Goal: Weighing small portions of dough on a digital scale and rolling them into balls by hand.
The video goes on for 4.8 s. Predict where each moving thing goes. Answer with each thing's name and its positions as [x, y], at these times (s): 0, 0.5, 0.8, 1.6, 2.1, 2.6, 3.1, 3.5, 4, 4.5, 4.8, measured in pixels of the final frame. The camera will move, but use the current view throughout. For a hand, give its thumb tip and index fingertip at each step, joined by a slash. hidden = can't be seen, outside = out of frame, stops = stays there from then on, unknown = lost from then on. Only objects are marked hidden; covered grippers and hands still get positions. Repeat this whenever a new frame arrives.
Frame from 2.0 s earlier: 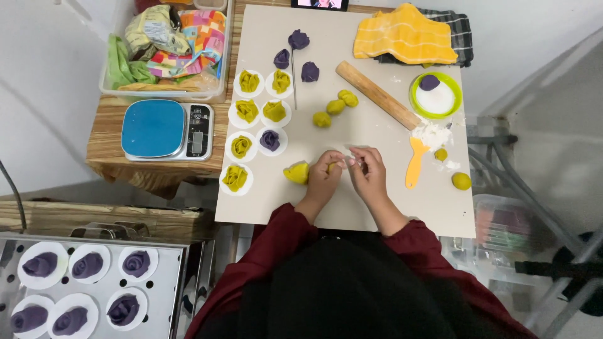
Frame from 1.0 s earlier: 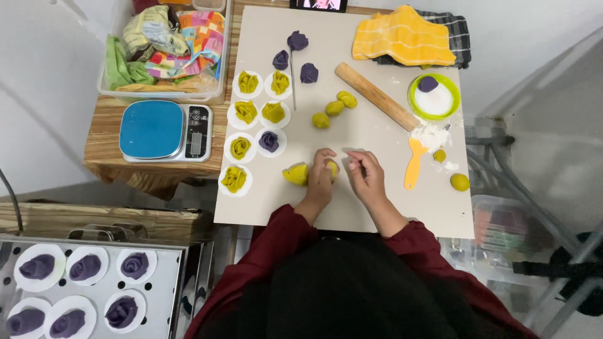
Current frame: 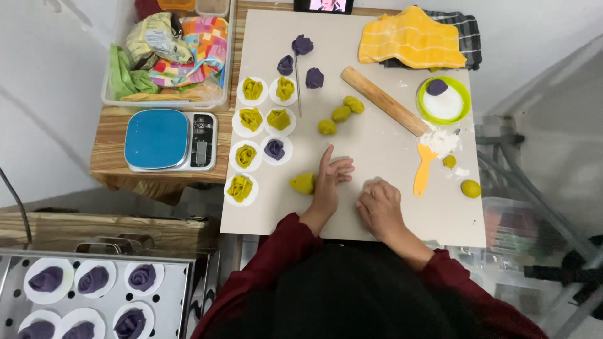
right hand: [356, 201]/[361, 205] [339, 139]/[360, 112] [343, 187]/[347, 167] [346, 140]/[368, 112] [352, 200]/[351, 180] [348, 127]/[367, 99] [353, 196]/[343, 179] [348, 153]/[351, 133] [350, 187]/[344, 169] [342, 146]/[347, 124] [340, 153]/[348, 136]

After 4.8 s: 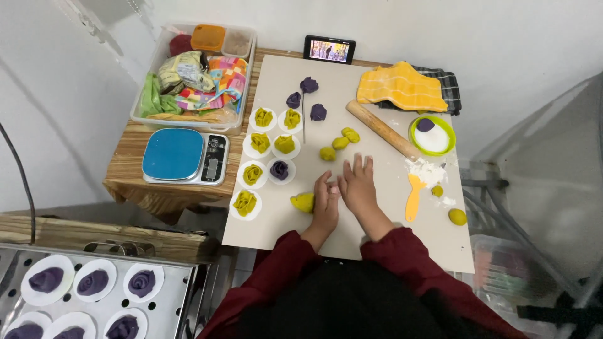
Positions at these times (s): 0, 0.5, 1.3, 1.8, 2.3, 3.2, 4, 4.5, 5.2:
yellow dough piece: hidden hidden hidden hidden hidden [360, 211] [349, 188] [341, 192] [340, 195]
left hand: [333, 187]/[328, 172] [333, 186]/[331, 171] [335, 187]/[333, 173] [336, 188]/[333, 173] [335, 186]/[335, 172] [343, 188]/[339, 172] [353, 191]/[352, 176] [338, 192]/[345, 177] [340, 188]/[346, 189]
right hand: [339, 177]/[346, 163] [354, 202]/[357, 180] [346, 224]/[347, 209] [342, 167]/[351, 144] [353, 228]/[350, 215] [351, 209]/[353, 198] [358, 190]/[350, 170] [341, 198]/[341, 181] [337, 200]/[342, 182]

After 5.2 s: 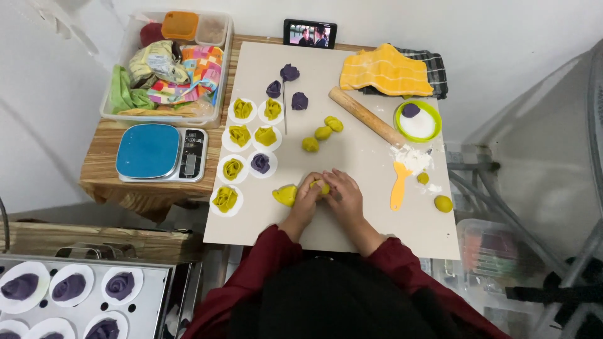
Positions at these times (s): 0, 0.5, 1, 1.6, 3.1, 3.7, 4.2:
left hand: [322, 181]/[328, 181] [318, 178]/[330, 177] [316, 183]/[323, 184] [315, 177]/[323, 197] [303, 178]/[303, 159] [307, 173]/[305, 158] [309, 174]/[307, 159]
right hand: [320, 192]/[324, 174] [322, 191]/[326, 175] [320, 194]/[319, 187] [349, 180]/[345, 173] [330, 203]/[331, 183] [326, 153]/[337, 134] [342, 225]/[337, 214]

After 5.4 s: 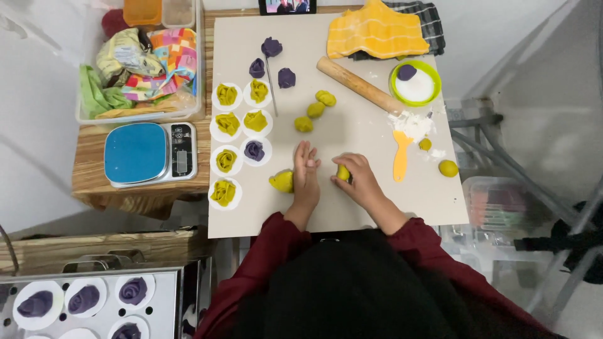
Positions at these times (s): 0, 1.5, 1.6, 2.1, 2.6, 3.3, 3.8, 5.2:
yellow dough piece: [343, 172] hidden hidden hidden [356, 165] [354, 153] [359, 110] [359, 110]
left hand: [309, 159]/[301, 142] [317, 159]/[307, 142] [316, 160]/[307, 143] [318, 160]/[311, 144] [318, 160]/[309, 144] [319, 161]/[311, 144] [319, 161]/[313, 144] [317, 160]/[319, 148]
right hand: [333, 180]/[334, 161] [341, 123]/[344, 129] [324, 132]/[326, 136] [353, 132]/[351, 139] [342, 161]/[349, 164] [345, 159]/[356, 142] [328, 125]/[326, 109] [325, 160]/[326, 151]

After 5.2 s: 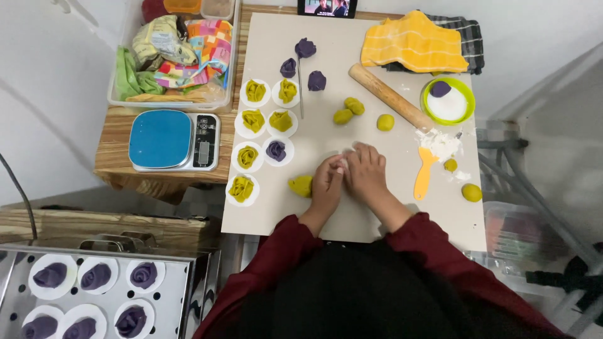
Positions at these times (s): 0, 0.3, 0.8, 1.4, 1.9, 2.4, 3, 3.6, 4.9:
yellow dough piece: hidden hidden hidden hidden [367, 181] [367, 184] [354, 169] [351, 167] [342, 164]
left hand: [338, 167]/[342, 156] [337, 168]/[338, 152] [338, 167]/[339, 153] [341, 165]/[341, 150] [367, 187]/[365, 173] [365, 181]/[364, 169] [348, 167]/[350, 151] [354, 170]/[353, 158] [337, 159]/[346, 153]
right hand: [345, 168]/[347, 158] [334, 145]/[345, 122] [364, 211]/[363, 195] [343, 165]/[355, 133] [404, 144]/[388, 123] [396, 144]/[382, 140] [349, 178]/[357, 163] [354, 174]/[353, 155] [361, 165]/[361, 154]

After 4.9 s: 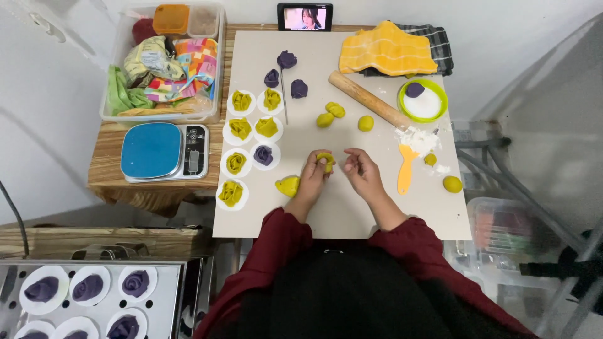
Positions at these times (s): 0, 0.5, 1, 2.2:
left hand: [322, 158]/[331, 153] [325, 160]/[333, 154] [337, 167]/[335, 164] [314, 159]/[320, 183]

